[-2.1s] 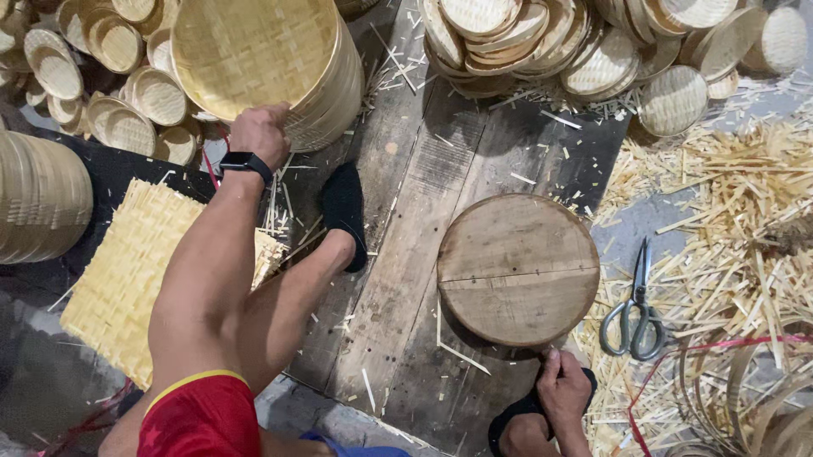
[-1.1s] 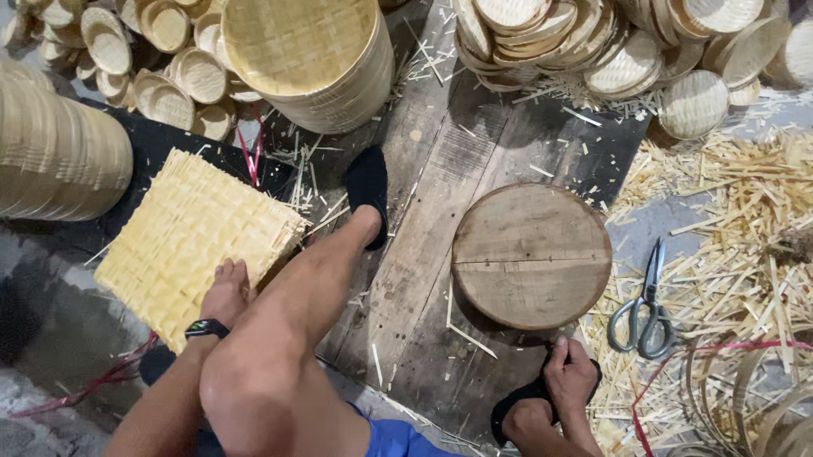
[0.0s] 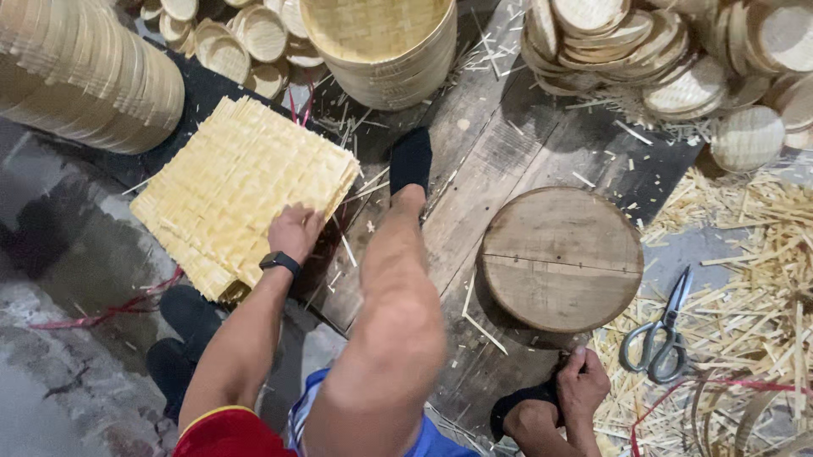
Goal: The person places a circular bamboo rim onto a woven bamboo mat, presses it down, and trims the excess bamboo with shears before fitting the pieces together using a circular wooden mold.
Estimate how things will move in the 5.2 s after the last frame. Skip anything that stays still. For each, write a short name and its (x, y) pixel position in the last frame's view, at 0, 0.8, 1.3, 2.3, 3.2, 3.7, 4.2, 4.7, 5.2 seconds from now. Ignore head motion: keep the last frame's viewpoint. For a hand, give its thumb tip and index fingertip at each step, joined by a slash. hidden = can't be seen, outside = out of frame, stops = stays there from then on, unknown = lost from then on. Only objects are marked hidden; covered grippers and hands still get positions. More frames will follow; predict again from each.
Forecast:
square woven bamboo mat: (244, 193) (578, 162) (566, 265) (615, 272) (545, 251) (538, 245) (538, 247) (536, 246) (556, 259)
left hand: (320, 215)/(309, 215) (498, 297)/(513, 277) (502, 246)/(483, 223) (547, 304)/(552, 296) (488, 232)/(476, 223) (479, 228)/(467, 217) (481, 228)/(469, 219) (483, 228)/(469, 218) (549, 230)/(527, 179)
right hand: (580, 347)/(576, 351) (626, 359)/(605, 350) (607, 339)/(610, 341) (543, 308)/(568, 273) outside outside outside outside outside

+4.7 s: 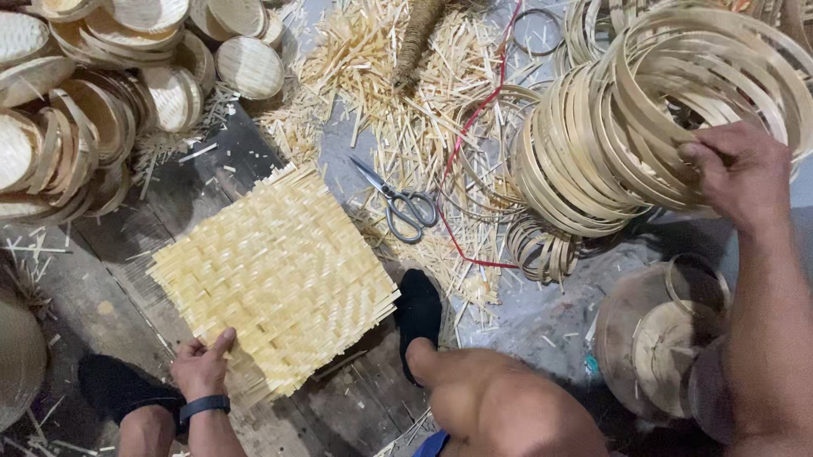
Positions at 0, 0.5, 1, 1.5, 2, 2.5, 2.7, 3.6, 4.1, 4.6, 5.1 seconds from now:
thin bamboo hoop: (711, 108) (644, 120) (325, 299) (369, 352) (375, 340) (321, 326) (306, 346) outside stops
thin bamboo hoop: hidden hidden hidden hidden hidden hidden hidden (708, 123) (514, 213) (230, 232) (255, 231)
left hand: (229, 331)/(213, 342) (221, 301)/(157, 302) (184, 295)/(217, 293) (143, 333)/(221, 378) (136, 335)/(232, 352) (126, 330)/(152, 316) (114, 322)/(134, 323) (194, 316)/(191, 302) (183, 279)/(216, 258) (97, 296)/(126, 274) (114, 296)/(132, 291)
right hand: (694, 154)/(697, 141) (570, 183)/(568, 176) (283, 329)/(233, 264) (217, 375)/(250, 330) (229, 339)/(243, 314) (289, 245)/(313, 253) (295, 266)/(322, 266) (671, 147)/(674, 139) (500, 244)/(479, 253) (306, 256)/(307, 188) (322, 126)/(318, 149)

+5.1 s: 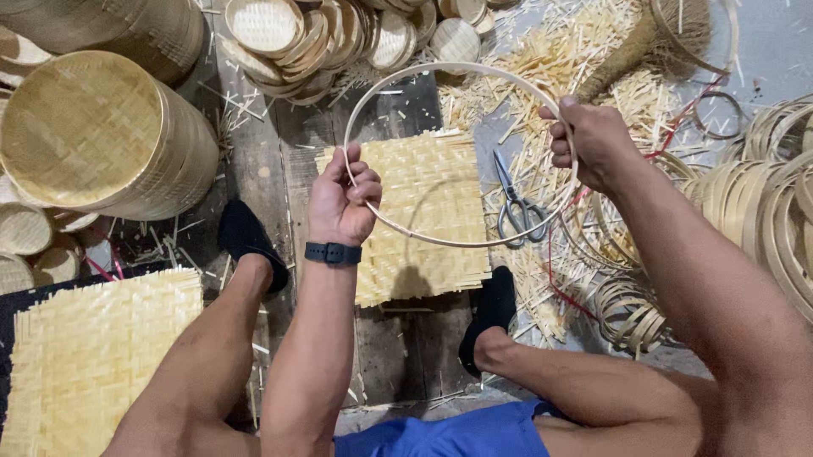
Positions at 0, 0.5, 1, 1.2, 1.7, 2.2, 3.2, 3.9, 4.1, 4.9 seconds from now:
thin bamboo hoop: (461, 154) (460, 177) (435, 166) (436, 177) (441, 247) (416, 165) (402, 196) (408, 209) (408, 211) (410, 216)
left hand: (336, 149)/(353, 151) (339, 161)/(349, 185) (318, 174)/(335, 182) (323, 168)/(333, 193) (367, 194)/(364, 223) (307, 189)/(326, 203) (320, 202)/(320, 201) (340, 227)/(333, 219) (342, 227)/(335, 221) (342, 229)/(337, 228)
right hand: (566, 98)/(542, 117) (545, 88)/(551, 119) (540, 111)/(524, 138) (543, 110)/(545, 150) (471, 151)/(504, 172) (529, 133)/(498, 146) (478, 181)/(481, 174) (476, 199)/(480, 192) (477, 201)/(483, 195) (480, 206)/(484, 201)

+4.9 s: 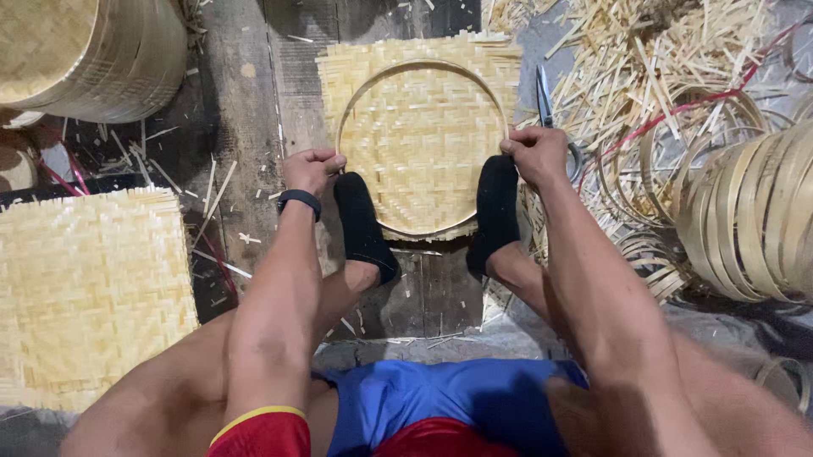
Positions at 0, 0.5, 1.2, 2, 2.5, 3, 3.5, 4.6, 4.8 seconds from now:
square woven bamboo mat: (420, 137) (419, 123) (421, 120) (419, 138) (421, 138) (422, 135) (416, 145) (409, 151) (408, 152)
thin bamboo hoop: (422, 149) (426, 141) (422, 129) (420, 144) (421, 144) (424, 143) (419, 151) (408, 153) (407, 155)
left hand: (342, 158)/(336, 155) (407, 71)/(400, 47) (417, 49)/(415, 55) (420, 48)/(405, 72) (424, 42)/(408, 74) (359, 42)/(359, 41) (344, 95)/(352, 125) (313, 136)/(335, 149) (318, 135)/(336, 139)
right hand: (507, 144)/(512, 139) (386, 226)/(384, 187) (434, 58)/(434, 43) (479, 76)/(478, 103) (475, 64)/(475, 98) (385, 39)/(394, 52) (361, 68)/(386, 76) (488, 151)/(490, 155) (492, 134)/(472, 143)

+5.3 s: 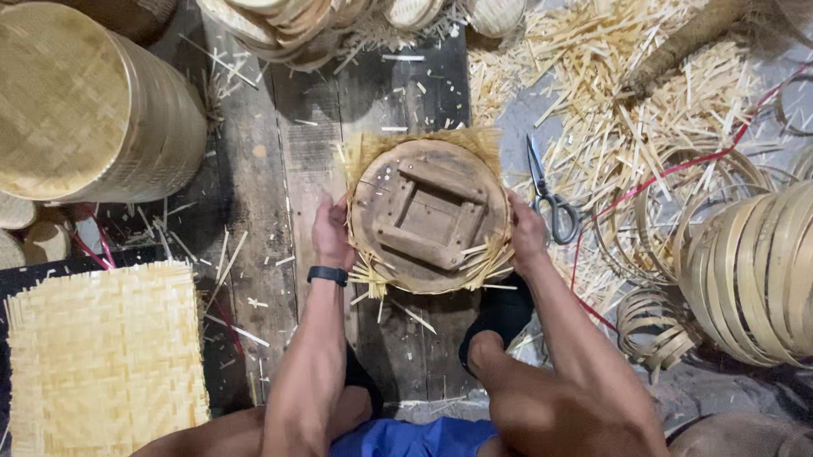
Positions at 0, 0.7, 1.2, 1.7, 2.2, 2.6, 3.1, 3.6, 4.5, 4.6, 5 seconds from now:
square woven bamboo mat: (427, 213) (437, 211) (434, 219) (430, 209) (427, 211) (427, 211) (421, 217) (417, 219) (423, 226) stops
metal shears: (544, 196) (544, 196) (548, 191) (546, 231) (517, 230) (511, 205) (509, 203) (499, 195) (499, 195) (516, 203) (503, 197)
left hand: (329, 195)/(355, 193) (406, 243)/(392, 203) (415, 221)/(417, 182) (460, 245)/(456, 190) (461, 247)/(457, 191) (451, 251)/(459, 196) (442, 265)/(457, 212) (467, 240)/(427, 196) (445, 274)/(441, 217) (441, 278)/(444, 221) (425, 270)/(445, 228)
right hand: (517, 196)/(500, 195) (452, 225)/(452, 184) (541, 216)/(560, 202) (538, 252)/(551, 249) (519, 241)/(535, 242) (521, 219)/(535, 222) (521, 221)/(540, 219) (514, 213)/(529, 206) (514, 208)/(526, 199) (521, 215)/(533, 198) (520, 207)/(530, 206)

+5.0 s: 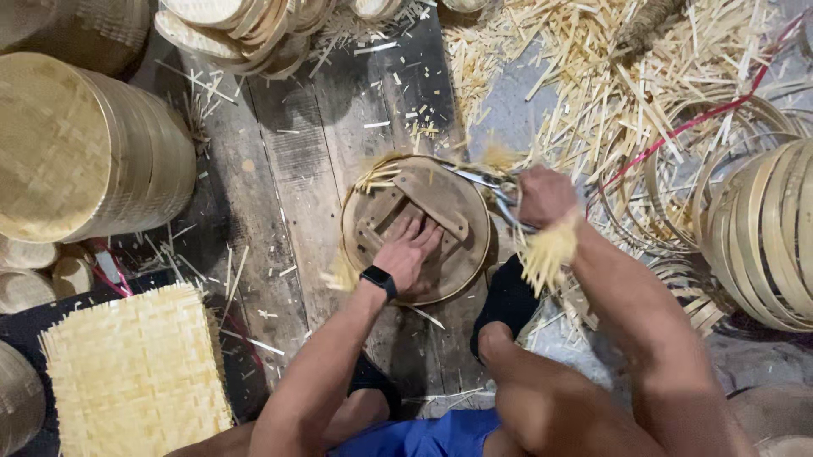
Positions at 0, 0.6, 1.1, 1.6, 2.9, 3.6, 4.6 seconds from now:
metal shears: (495, 187) (501, 190) (495, 185) (495, 185) (480, 175) (496, 183) (473, 169)
left hand: (423, 270)/(438, 226) (461, 237)/(415, 187) (457, 253)/(427, 192) (443, 268)/(438, 206) (464, 245)/(426, 203) (440, 276)/(434, 223) (412, 289)/(438, 246)
right hand: (515, 196)/(526, 193) (522, 203)/(533, 201) (511, 203)/(531, 194) (511, 199)/(531, 199) (493, 184)/(516, 169) (521, 202)/(531, 200) (500, 182)/(509, 171)

